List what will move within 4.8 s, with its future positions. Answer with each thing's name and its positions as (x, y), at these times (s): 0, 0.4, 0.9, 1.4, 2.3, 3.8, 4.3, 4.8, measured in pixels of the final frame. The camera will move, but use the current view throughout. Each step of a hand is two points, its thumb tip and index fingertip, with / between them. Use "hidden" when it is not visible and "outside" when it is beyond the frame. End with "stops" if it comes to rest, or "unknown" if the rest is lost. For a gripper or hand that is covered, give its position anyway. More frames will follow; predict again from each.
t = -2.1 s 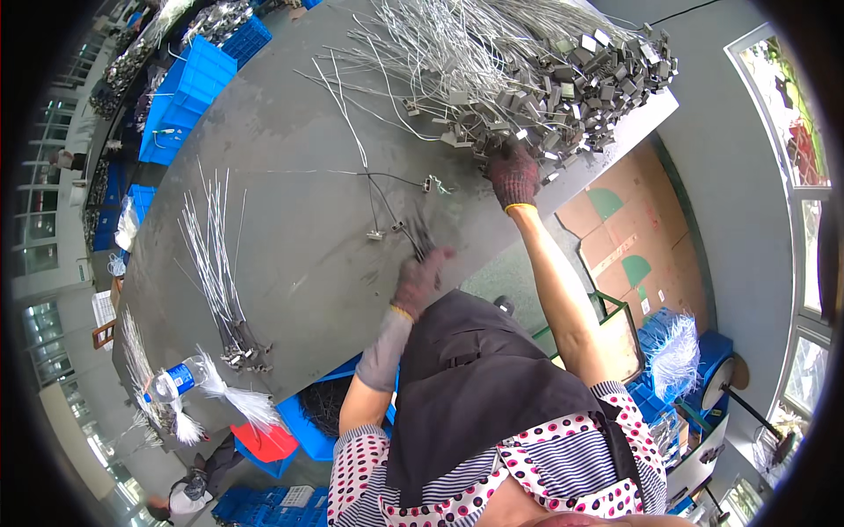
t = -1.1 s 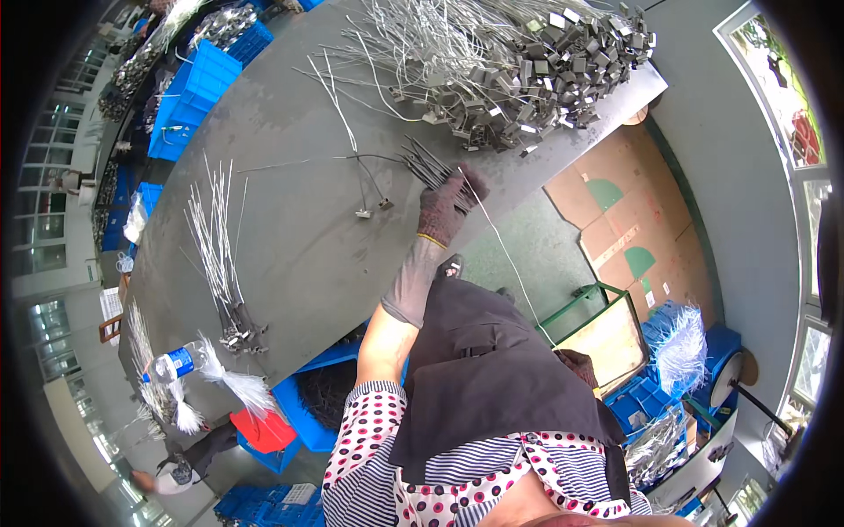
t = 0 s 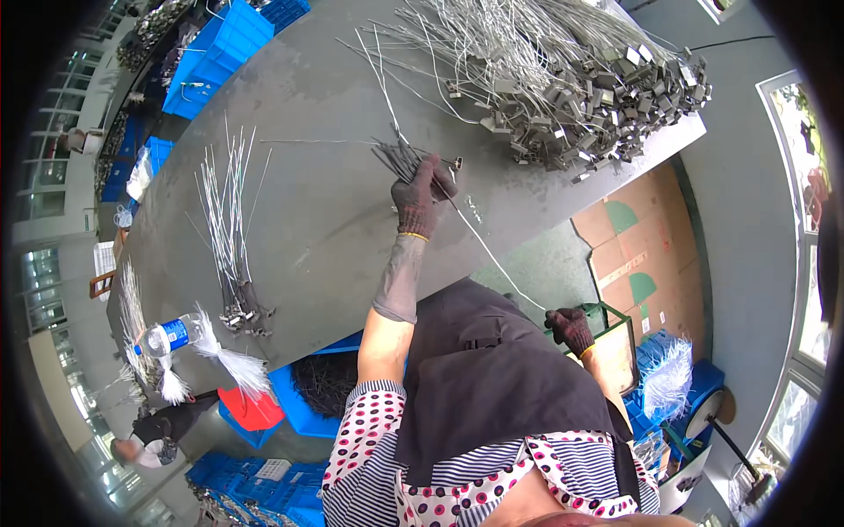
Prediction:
bunch of thin black sleeves: (401, 163) (454, 203) (445, 178) (418, 150) (441, 260) (437, 157) (402, 177) (460, 209)
silver wire with metal block: (483, 245) (426, 146) (436, 130) (414, 125) (401, 128) stops
silver wire with metal block: hidden hidden hidden hidden hidden (531, 264) (500, 253) (479, 220)
left hand: (432, 160)/(441, 163) (480, 210)/(487, 212) (469, 183)/(474, 187) (448, 164)/(455, 170) (453, 279)/(457, 280) (471, 162)/(477, 155) (433, 177)/(443, 176) (485, 231)/(491, 230)
right hand: (550, 311)/(549, 324) (515, 211)/(503, 222) (478, 171)/(463, 189) (469, 218)/(475, 204) (517, 141)/(526, 142) (570, 364)/(564, 364) (513, 294)/(512, 295) (534, 266)/(530, 278)

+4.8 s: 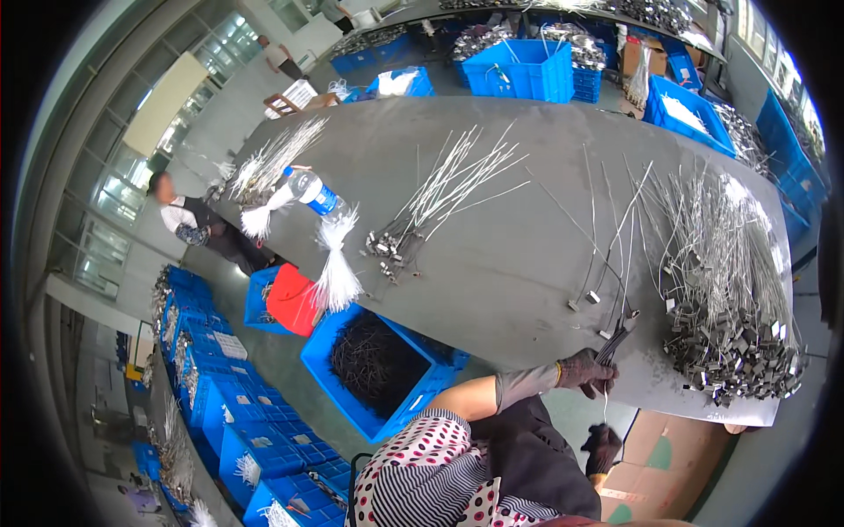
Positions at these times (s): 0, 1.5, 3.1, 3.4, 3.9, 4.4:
bunch of thin black sleeves: (612, 344) (610, 300) hidden (635, 332) (622, 320) (617, 345)
silver wire with metal block: (609, 362) (616, 266) hidden hidden hidden hidden
silver wire with metal block: hidden hidden (618, 403) (598, 421) (591, 425) (618, 363)
left hand: (613, 371)/(614, 374) (617, 319)/(616, 325) (635, 367)/(637, 377) (643, 357)/(643, 360) (635, 337)/(636, 340) (625, 368)/(629, 372)
right hand: (606, 424)/(592, 431) (622, 360)/(596, 367) (580, 467)/(575, 465) (544, 512)/(538, 514) (553, 512)/(545, 516) (593, 451)/(585, 455)

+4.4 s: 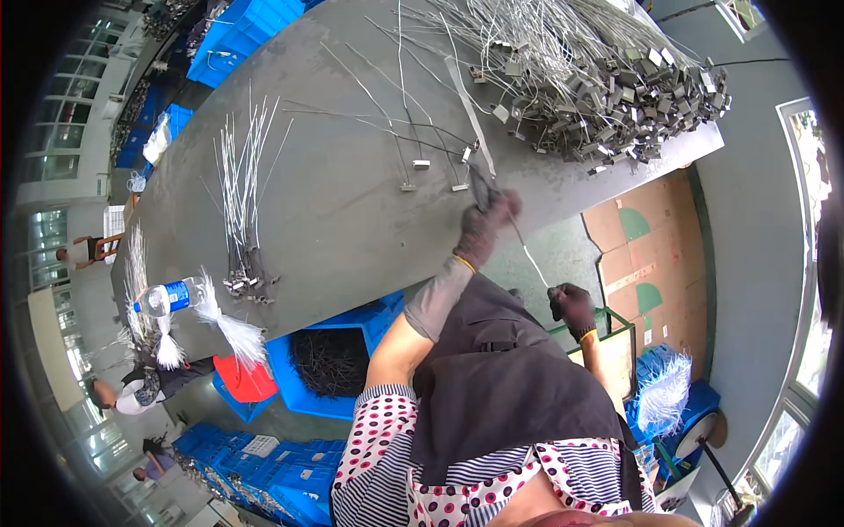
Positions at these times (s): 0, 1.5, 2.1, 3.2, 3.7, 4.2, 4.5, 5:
bunch of thin black sleeves: (481, 188) (531, 179) (468, 140) (460, 156) (444, 151) (491, 167) (514, 164) (467, 143)
silver wire with metal block: hidden (548, 219) (543, 255) (457, 122) hidden hidden hidden hidden
silver wire with metal block: hidden hidden hidden hidden hidden (538, 146) (543, 238) (540, 260)
left hand: (508, 202)/(517, 201) (548, 196)/(555, 198) (498, 150)/(506, 144) (484, 174)/(489, 178) (452, 169)/(454, 177) (514, 183)/(519, 186) (536, 180)/(543, 180) (499, 150)/(508, 147)
right hand: (553, 290)/(550, 297) (558, 311)/(551, 305) (567, 363)/(561, 362) (525, 222)/(514, 226) (505, 138)/(523, 144) (552, 228)/(554, 216) (556, 339)/(549, 340) (569, 372)/(564, 377)

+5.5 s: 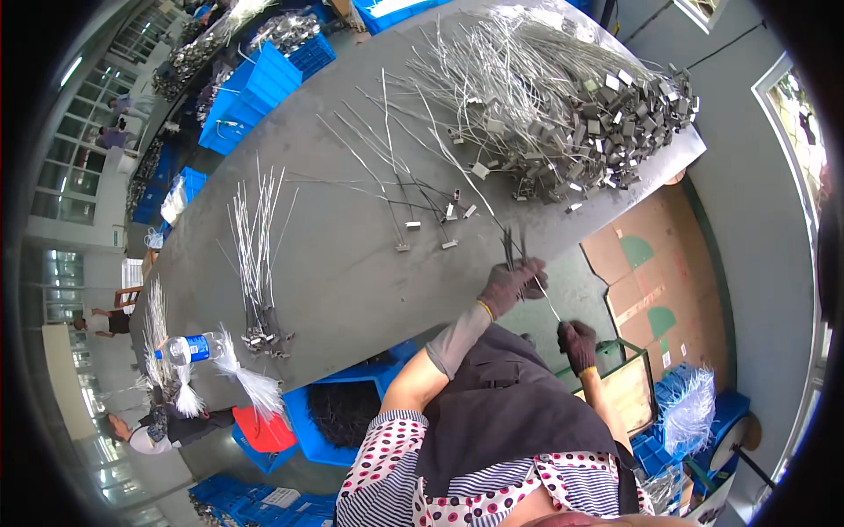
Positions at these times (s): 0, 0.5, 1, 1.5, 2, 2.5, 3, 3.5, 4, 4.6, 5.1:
bunch of thin black sleeves: (514, 250) (489, 236) (404, 213) (424, 213) (428, 208) (432, 202) (431, 219) (482, 229) (377, 341) (398, 276) (502, 209)
silver wire with metal block: (504, 232) (437, 192) hidden hidden hidden hidden hidden hidden hidden hidden hidden
silver wire with metal block: hidden hidden hidden hidden (495, 252) (527, 302) (517, 291) (435, 185) hidden hidden hidden
silver wire with metal block: hidden hidden hidden hidden hidden hidden hidden hidden hidden (525, 143) (547, 263)
left hand: (530, 261)/(538, 261) (509, 248)/(512, 247) (418, 227)/(422, 234) (448, 228)/(455, 228) (491, 244)/(498, 235) (463, 200)/(469, 192) (470, 224)/(479, 221) (504, 241)/(511, 237) (391, 345)/(395, 353) (425, 275)/(434, 278) (530, 220)/(539, 218)
right hand: (565, 324)/(561, 336) (521, 227)/(513, 235) (477, 180)/(483, 177) (482, 215)/(486, 214) (535, 338)/(533, 336) (567, 399)/(568, 405) (580, 363)/(581, 365) (509, 217)/(509, 220) (567, 170)/(570, 154) (555, 191)/(559, 185) (569, 362)/(563, 364)

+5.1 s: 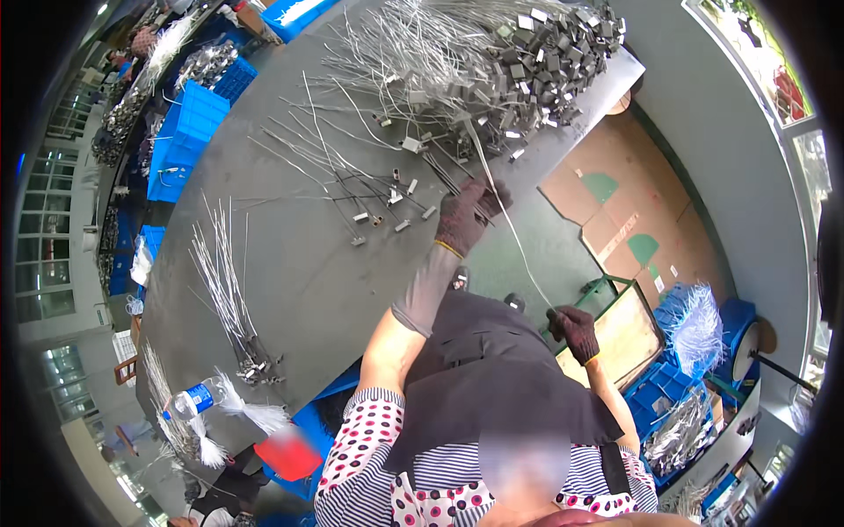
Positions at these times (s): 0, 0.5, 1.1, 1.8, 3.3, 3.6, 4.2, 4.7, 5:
bunch of thin black sleeves: (447, 177) (376, 195) (416, 219) (418, 205) (468, 181) (435, 176) (443, 198) (377, 192) (433, 191)
silver wire with metal block: (506, 219) (497, 264) (425, 207) (352, 169) hidden hidden hidden hidden hidden
silver wire with metal block: hidden hidden hidden hidden (509, 218) (520, 244) (478, 218) (411, 203) (388, 168)
left hand: (478, 180)/(487, 176) (410, 183)/(414, 174) (445, 219)/(454, 215) (425, 210)/(421, 201) (486, 197)/(491, 189) (458, 180)/(467, 175) (467, 209)/(477, 205) (407, 187)/(418, 188) (446, 197)/(451, 191)
right hand: (556, 313)/(551, 317) (578, 347)/(578, 354) (516, 262)/(517, 259) (411, 223)/(410, 206) (574, 290)/(569, 293) (600, 328)/(597, 336) (574, 280)/(570, 287) (501, 260)/(498, 266) (473, 192)/(468, 203)

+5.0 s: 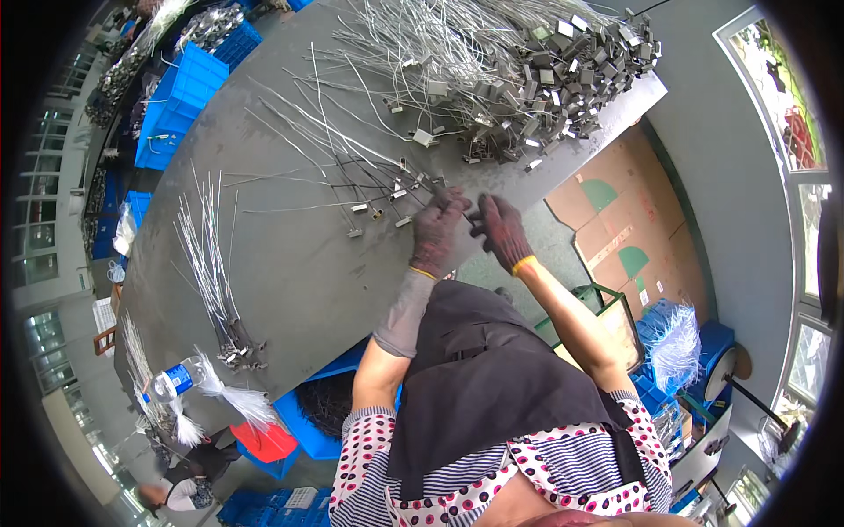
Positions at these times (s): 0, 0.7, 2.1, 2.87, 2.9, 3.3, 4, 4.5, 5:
bunch of thin black sleeves: (435, 192) (395, 170) hidden (409, 165) (410, 165) (434, 200) (359, 215) (357, 225) (377, 214)
silver wire with metal block: hidden hidden (458, 143) (506, 259) (506, 260) (479, 237) (465, 267) (454, 273) (367, 188)
left hand: (449, 201)/(454, 195) (409, 189)/(410, 192) (449, 134)/(456, 131) (439, 171)/(445, 166) (440, 173)/(445, 167) (454, 213)/(461, 204) (386, 220)/(389, 210) (384, 231)/(390, 223) (401, 228)/(405, 214)
right hand: (479, 199)/(470, 208) (488, 127)/(506, 131) (497, 199)/(492, 195) (579, 354)/(579, 356) (580, 353)/(580, 355) (563, 306)/(564, 312) (565, 308)/(567, 314) (554, 304)/(557, 310) (453, 276)/(445, 282)

